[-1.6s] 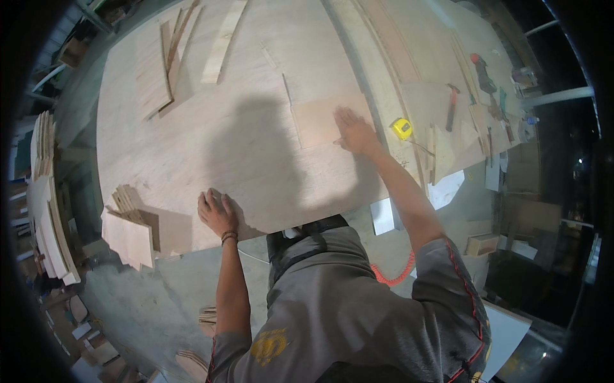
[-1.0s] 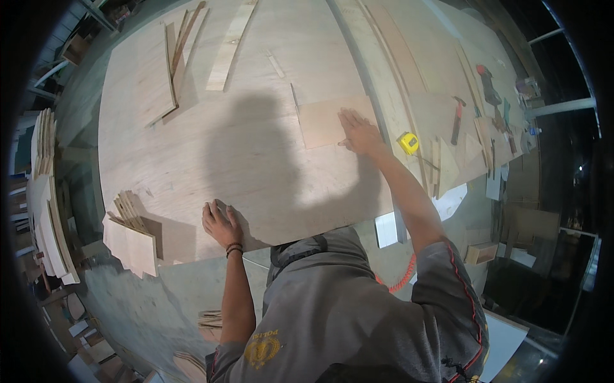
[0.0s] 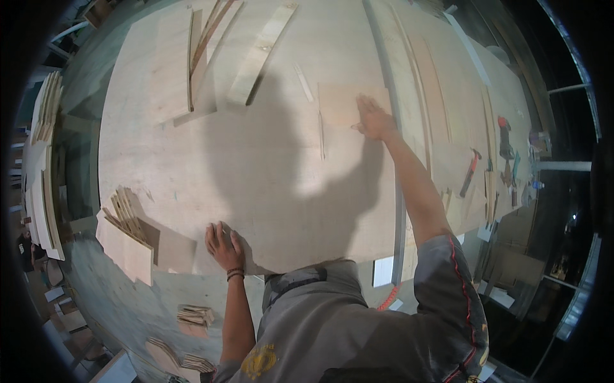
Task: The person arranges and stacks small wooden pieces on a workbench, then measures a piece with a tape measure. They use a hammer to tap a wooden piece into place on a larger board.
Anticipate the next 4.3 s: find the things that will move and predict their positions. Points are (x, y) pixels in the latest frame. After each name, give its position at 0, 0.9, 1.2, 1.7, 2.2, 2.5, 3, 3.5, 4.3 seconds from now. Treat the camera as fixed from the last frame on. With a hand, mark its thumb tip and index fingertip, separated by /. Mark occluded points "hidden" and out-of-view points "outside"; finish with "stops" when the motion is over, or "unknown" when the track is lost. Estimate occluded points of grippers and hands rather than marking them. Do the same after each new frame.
rectangular plywood panel: (352, 105) (342, 81) (185, 228) (119, 244) (122, 248) stops
triangular plywood pieces: (454, 209) (454, 209) (454, 209) (454, 209) (454, 209) (454, 209) (454, 209) (449, 217) (442, 229)
left hand: (232, 234)/(218, 223) (185, 257)/(186, 253) (166, 247)/(172, 240) (156, 239)/(163, 233) (163, 230)/(169, 227) (194, 242)/(195, 239) (250, 267)/(249, 265) (269, 274)/(265, 272) (279, 282)/(275, 278)
right hand: (357, 126)/(360, 98) (362, 120)/(366, 77) (208, 260)/(195, 218) (150, 287)/(137, 261) (282, 296)/(292, 285) (328, 284)/(333, 278) (437, 243)/(436, 242) (445, 238)/(440, 233) (444, 269)/(443, 253)

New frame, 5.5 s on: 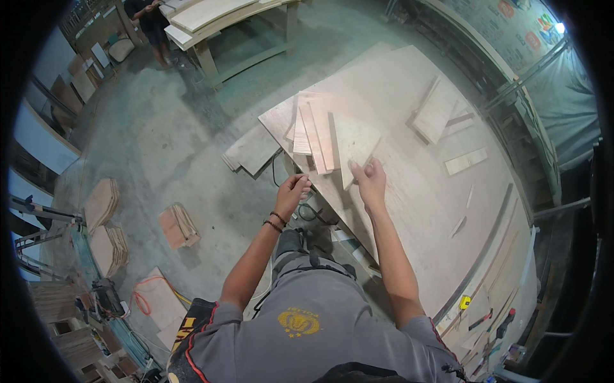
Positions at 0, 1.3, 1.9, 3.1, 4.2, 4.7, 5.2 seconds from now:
triangular plywood pieces: (353, 144) (321, 124) (317, 125) (336, 114) (343, 107) stops
left hand: (304, 178)/(307, 178) (330, 172)/(324, 154) (327, 173)/(322, 157) (334, 137)/(320, 124) (344, 123)/(325, 113) (315, 92)/(301, 82) (318, 89)/(321, 78)
right hand: (353, 164)/(359, 159) (327, 151)/(332, 150) (322, 152)/(329, 151) (352, 132)/(351, 132) (365, 128)/(356, 129) (355, 128)/(354, 132) (359, 133)/(358, 140)

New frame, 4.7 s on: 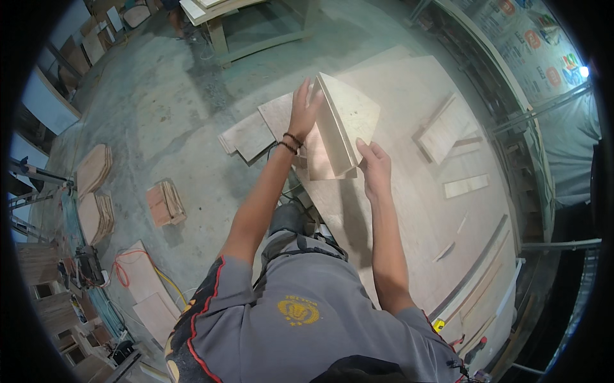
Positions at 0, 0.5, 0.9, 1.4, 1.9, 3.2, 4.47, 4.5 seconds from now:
left hand: (323, 93)/(310, 79) (327, 90)/(333, 78) (328, 92)/(334, 83) (329, 92)/(334, 82) (327, 88)/(330, 80) (324, 85)/(331, 72) (343, 101)/(326, 77) (343, 101)/(326, 77)
right hand: (359, 141)/(357, 145) (363, 147)/(361, 154) (361, 147)/(363, 146) (362, 149)/(377, 142) (362, 150)/(382, 145) (354, 169)/(364, 149) (348, 173)/(367, 168) (349, 173)/(367, 168)

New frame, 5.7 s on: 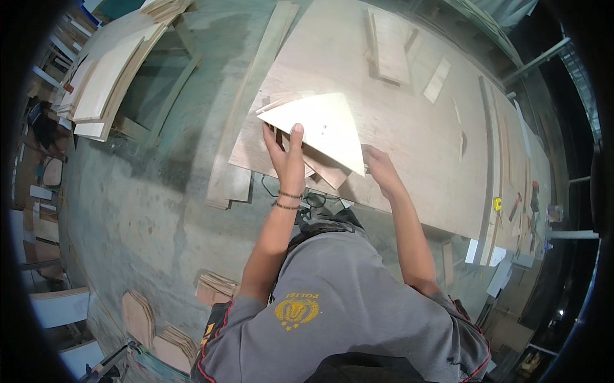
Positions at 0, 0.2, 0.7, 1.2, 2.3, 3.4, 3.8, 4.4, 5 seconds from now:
rectangular plywood panel: (328, 169) (328, 169) (328, 169) (328, 169) (328, 169) (328, 169) (328, 169) (328, 169) (311, 127)
triangular plywood pieces: (321, 129) (305, 156) (311, 152) (318, 148) (281, 140) (279, 139) (274, 141) (276, 139) (287, 137)
stack of plywood panels: (302, 153) (302, 153) (302, 153) (302, 153) (302, 153) (302, 153) (302, 153) (302, 153) (319, 126)
left hand: (298, 127)/(269, 123) (277, 149)/(273, 141) (285, 146)/(276, 144) (299, 152)/(272, 148) (254, 126)/(251, 127) (250, 129)/(251, 131) (246, 131)/(249, 135) (247, 131)/(250, 134) (257, 126)/(261, 129)
right hand: (360, 150)/(353, 148) (336, 157)/(334, 148) (337, 149)/(340, 135) (336, 147)/(342, 135) (302, 159)/(314, 141) (309, 159)/(311, 143) (306, 153)/(305, 145) (308, 149)/(308, 150) (317, 140)/(307, 148)

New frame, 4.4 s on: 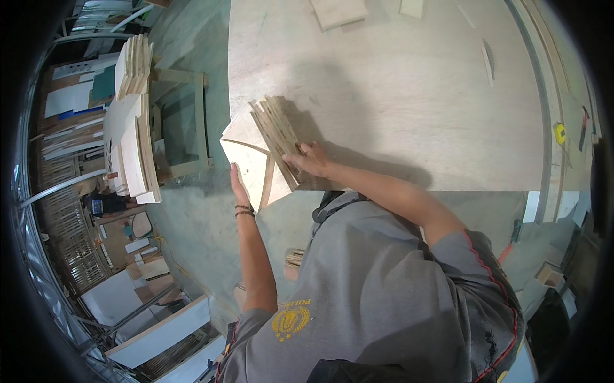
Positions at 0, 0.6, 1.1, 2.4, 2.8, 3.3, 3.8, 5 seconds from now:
rectangular plywood panel: (257, 142) (263, 150) (273, 157) (278, 132) stops
triangular plywood pieces: (250, 168) (254, 165) (256, 162) (275, 134) stops
stack of plywood panels: (275, 134) (282, 133) (291, 151) (295, 133) stops
left hand: (232, 166)/(243, 160) (235, 161)/(247, 152) (242, 151)/(257, 137) (292, 165)/(265, 148) (438, 236)/(447, 218) (477, 285)/(486, 273) (536, 249)/(541, 240) (582, 202)/(579, 191)
right hand: (285, 158)/(300, 146) (288, 146)/(294, 147) (279, 135)/(283, 134) (420, 239)/(427, 235) (433, 262)/(434, 261) (464, 260)/(464, 258) (513, 255)/(510, 254) (591, 164)/(594, 164)

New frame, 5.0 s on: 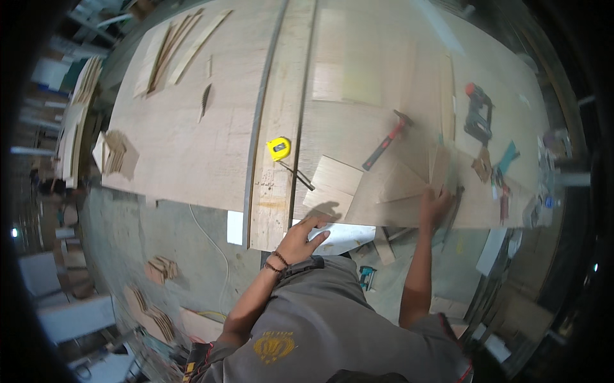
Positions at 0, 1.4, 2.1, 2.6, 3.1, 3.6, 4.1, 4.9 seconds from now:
narrow tapered wood pieces: (438, 169) (166, 275) (155, 298) (111, 273) (114, 267) (119, 275) (128, 286) (132, 277)
left hand: (327, 233)/(325, 219) (187, 266)/(169, 239) (156, 289)/(158, 276) (114, 273)/(119, 262) (111, 265)/(116, 258) (114, 276)/(119, 269) (124, 290)/(128, 285) (127, 272)/(132, 269)
right hand: (426, 189)/(439, 189) (173, 250)/(178, 247) (166, 265)/(179, 268) (130, 242)/(140, 241) (130, 241)/(138, 241) (147, 257)/(158, 248) (145, 252)/(154, 247) (157, 251)/(163, 245)

